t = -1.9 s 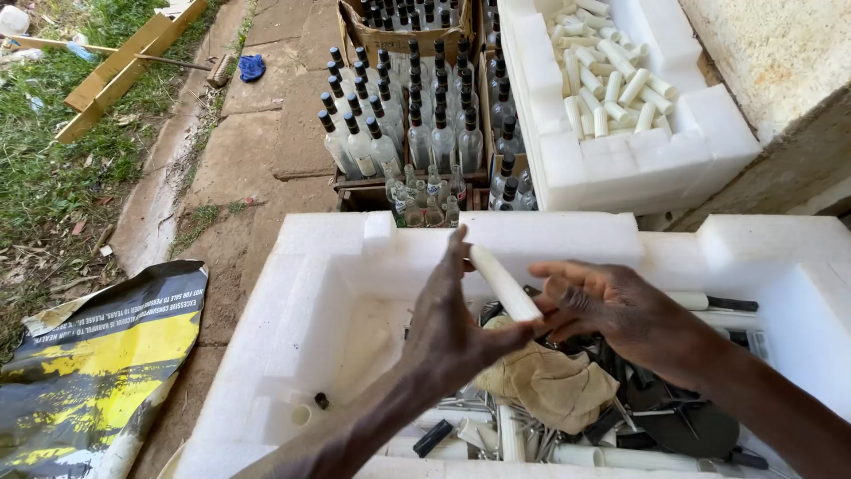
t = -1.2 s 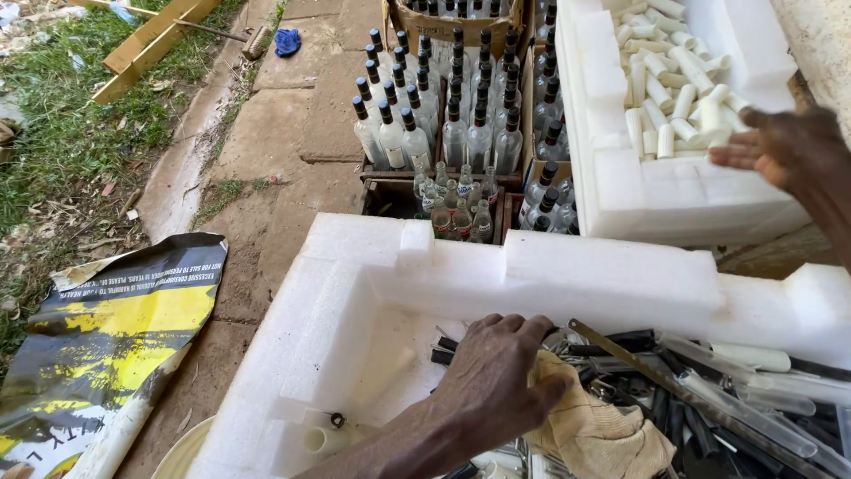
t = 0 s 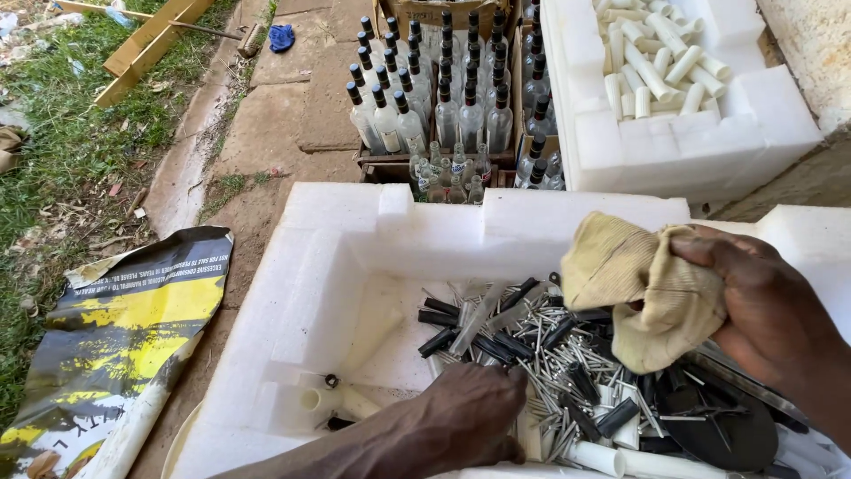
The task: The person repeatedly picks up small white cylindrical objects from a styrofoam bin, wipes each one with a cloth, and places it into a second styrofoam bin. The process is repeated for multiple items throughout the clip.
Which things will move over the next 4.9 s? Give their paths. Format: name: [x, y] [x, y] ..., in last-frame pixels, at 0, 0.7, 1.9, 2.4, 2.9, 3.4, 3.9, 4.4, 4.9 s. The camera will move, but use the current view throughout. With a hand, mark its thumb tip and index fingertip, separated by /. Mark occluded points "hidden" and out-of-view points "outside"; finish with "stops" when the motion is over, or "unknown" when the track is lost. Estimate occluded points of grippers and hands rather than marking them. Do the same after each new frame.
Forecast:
beige wiping cloth: [641, 286] [630, 302] [530, 312] [578, 335] [572, 320] [577, 326] [609, 331] [575, 337] [586, 341]
white plastic tube: [494, 391] [536, 395] hidden [535, 281] [533, 264] [536, 266] [584, 339] [570, 312] [557, 286]
left hand: [501, 416]/[511, 391] [564, 404]/[547, 407] [525, 282]/[531, 282] [542, 324]/[548, 267] [562, 341]/[531, 251] [560, 318]/[535, 238] [599, 383]/[580, 254] [582, 380]/[569, 279] [580, 339]/[551, 251]
right hand: [679, 248]/[662, 248] [654, 260]/[642, 271] [525, 351]/[532, 274] [575, 259]/[563, 301] [581, 260]/[563, 244] [563, 310]/[556, 248] [572, 241]/[540, 274] [541, 303]/[533, 304] [568, 273]/[548, 309]

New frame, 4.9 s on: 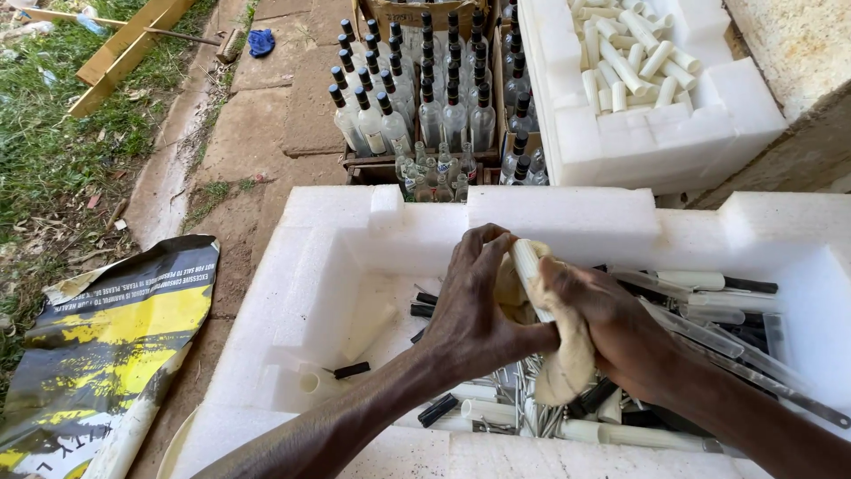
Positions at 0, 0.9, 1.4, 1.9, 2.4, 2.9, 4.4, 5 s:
beige wiping cloth: [561, 333] [560, 343] [583, 352] [556, 333] [571, 354] [574, 346] [559, 345] [558, 339]
white plastic tube: [533, 281] [526, 293] [555, 300] [546, 325] [530, 280] [548, 291] [537, 276] [540, 316]
left hand: [557, 330]/[527, 247] [555, 355]/[517, 264] [569, 359]/[549, 254] [553, 368]/[539, 261] [552, 333]/[510, 242] [575, 347]/[539, 247] [559, 334]/[526, 245] [554, 364]/[536, 274]
right hand: [542, 267]/[526, 304] [519, 289]/[534, 324] [557, 244]/[529, 275] [522, 289]/[509, 261] [543, 266]/[509, 301] [547, 251]/[533, 277] [526, 238]/[496, 274] [523, 255]/[507, 238]

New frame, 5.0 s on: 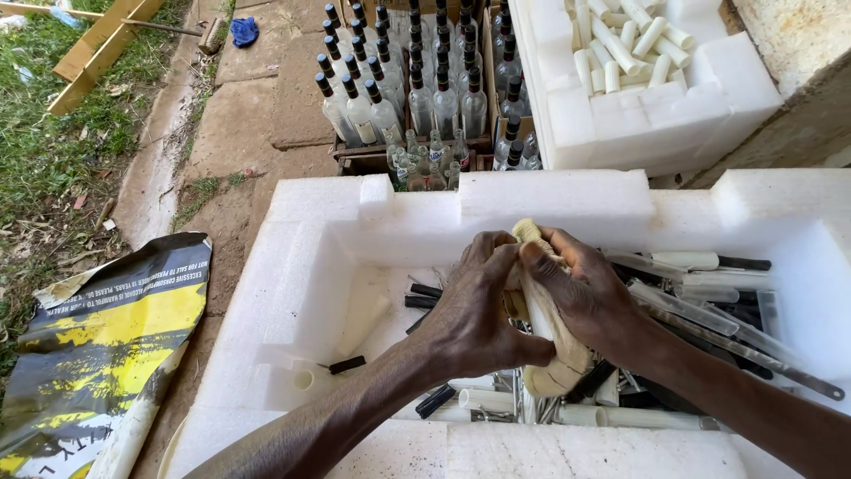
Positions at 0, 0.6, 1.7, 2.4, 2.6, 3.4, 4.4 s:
beige wiping cloth: [556, 326] [557, 337] [564, 359] [555, 304] [580, 264] [639, 274] [599, 255]
white plastic tube: [537, 303] [517, 250] [680, 58] [638, 47] stops
left hand: [552, 351]/[532, 260] [526, 308]/[495, 208] [541, 357]/[513, 327] [516, 264]/[519, 269] [490, 270]/[486, 279] [463, 413]/[444, 385] [496, 413]/[499, 359]
right hand: [518, 241]/[502, 224] [529, 280]/[503, 279] [683, 82]/[692, 88] [554, 301]/[525, 252] [590, 247]/[571, 225] [650, 252]/[652, 228] [599, 230]/[600, 197]

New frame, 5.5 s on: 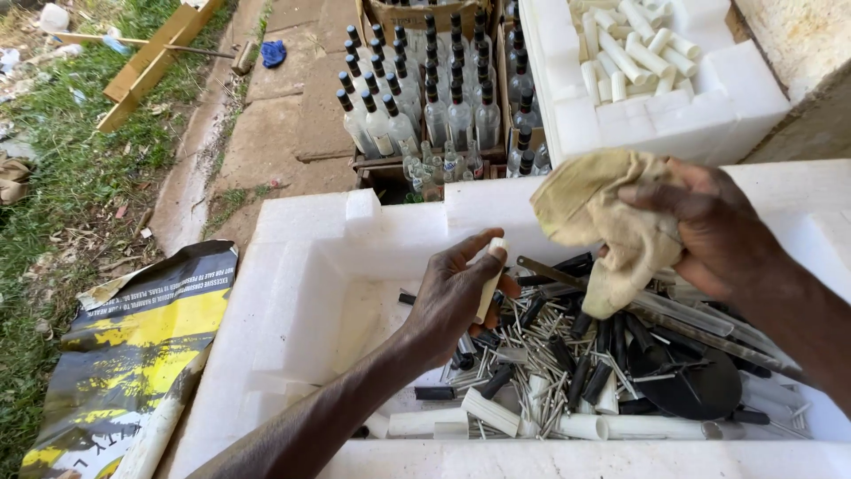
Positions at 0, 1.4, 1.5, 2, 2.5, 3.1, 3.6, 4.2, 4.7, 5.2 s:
beige wiping cloth: [612, 220] [478, 276] [477, 276] [523, 243] [490, 253] [504, 248] [518, 247] [483, 243] [494, 238] [533, 233]
white plastic tube: [489, 279] hidden hidden [468, 250] [477, 251] [488, 251] [494, 243] hidden hidden [493, 243]
left hand: [498, 248]/[501, 225] [457, 208]/[502, 221] [455, 209]/[498, 224] [479, 222]/[495, 219] [481, 215]/[483, 217] [482, 179]/[499, 203] [501, 179]/[522, 204] [491, 203]/[502, 193] [473, 192]/[487, 193] [512, 201]/[515, 193]
right hand: [626, 201]/[610, 183] [448, 299]/[444, 250] [452, 283]/[447, 249] [514, 207]/[521, 195] [486, 214]/[479, 187] [495, 217]/[484, 199] [510, 206]/[502, 188] [473, 285]/[460, 243] [473, 269]/[467, 240] [533, 192]/[548, 170]

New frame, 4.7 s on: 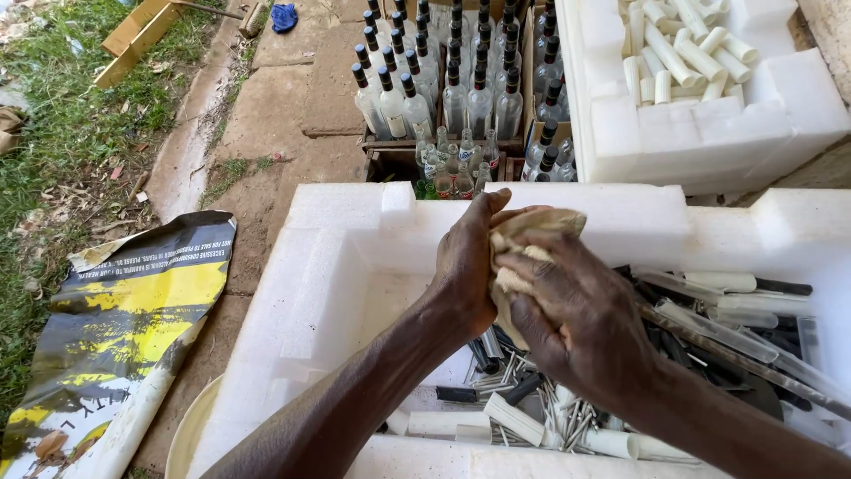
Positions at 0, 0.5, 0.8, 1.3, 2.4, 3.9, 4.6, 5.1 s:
beige wiping cloth: [529, 259] [569, 255] [520, 268] [523, 268] [526, 263] [543, 251] [503, 298] [516, 263]
white plastic tube: hidden [520, 258] [538, 229] hidden [535, 221] [507, 262] [526, 238] [542, 222]
left hand: [505, 202]/[518, 203] [549, 217]/[551, 207] [521, 216]/[539, 201] [497, 193]/[541, 211] [521, 208]/[531, 202] [535, 207]/[543, 219] [524, 210]/[540, 206] [519, 211]/[538, 208]
right hand: [503, 292]/[499, 259] [576, 211]/[592, 186] [499, 322]/[489, 280] [504, 301]/[495, 267] [497, 302]/[500, 289] [535, 268]/[534, 241] [495, 328]/[479, 291] [497, 297]/[493, 286]

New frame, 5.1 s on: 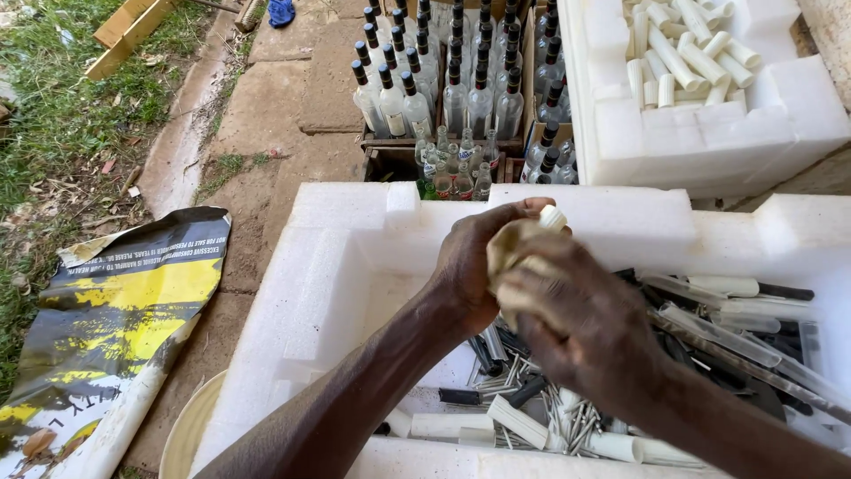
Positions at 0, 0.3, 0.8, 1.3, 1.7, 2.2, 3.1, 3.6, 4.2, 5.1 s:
beige wiping cloth: [525, 263] [583, 247] [538, 260] [552, 260] [554, 258] [555, 264] [556, 259] [541, 263] [517, 268] [526, 340]
white plastic tube: [549, 222] [536, 254] [514, 276] [519, 267] [519, 269] [520, 268] [522, 267] [510, 266] [519, 244] [552, 226]
left hand: [527, 211]/[545, 207] [541, 217]/[549, 206] [539, 215]/[542, 216] [551, 209]/[562, 207] [545, 220]/[559, 218] [546, 219]/[558, 210] [532, 216]/[553, 206] [548, 219]/[562, 203] [533, 206]/[542, 195] [513, 186]/[510, 204]
right hand: [505, 298]/[503, 287] [589, 219]/[593, 184] [528, 282]/[524, 268] [554, 252]/[549, 219] [552, 262]/[548, 224] [560, 253]/[559, 220] [557, 260]/[545, 224] [534, 279]/[534, 234] [514, 300]/[505, 269] [571, 265]/[562, 214]

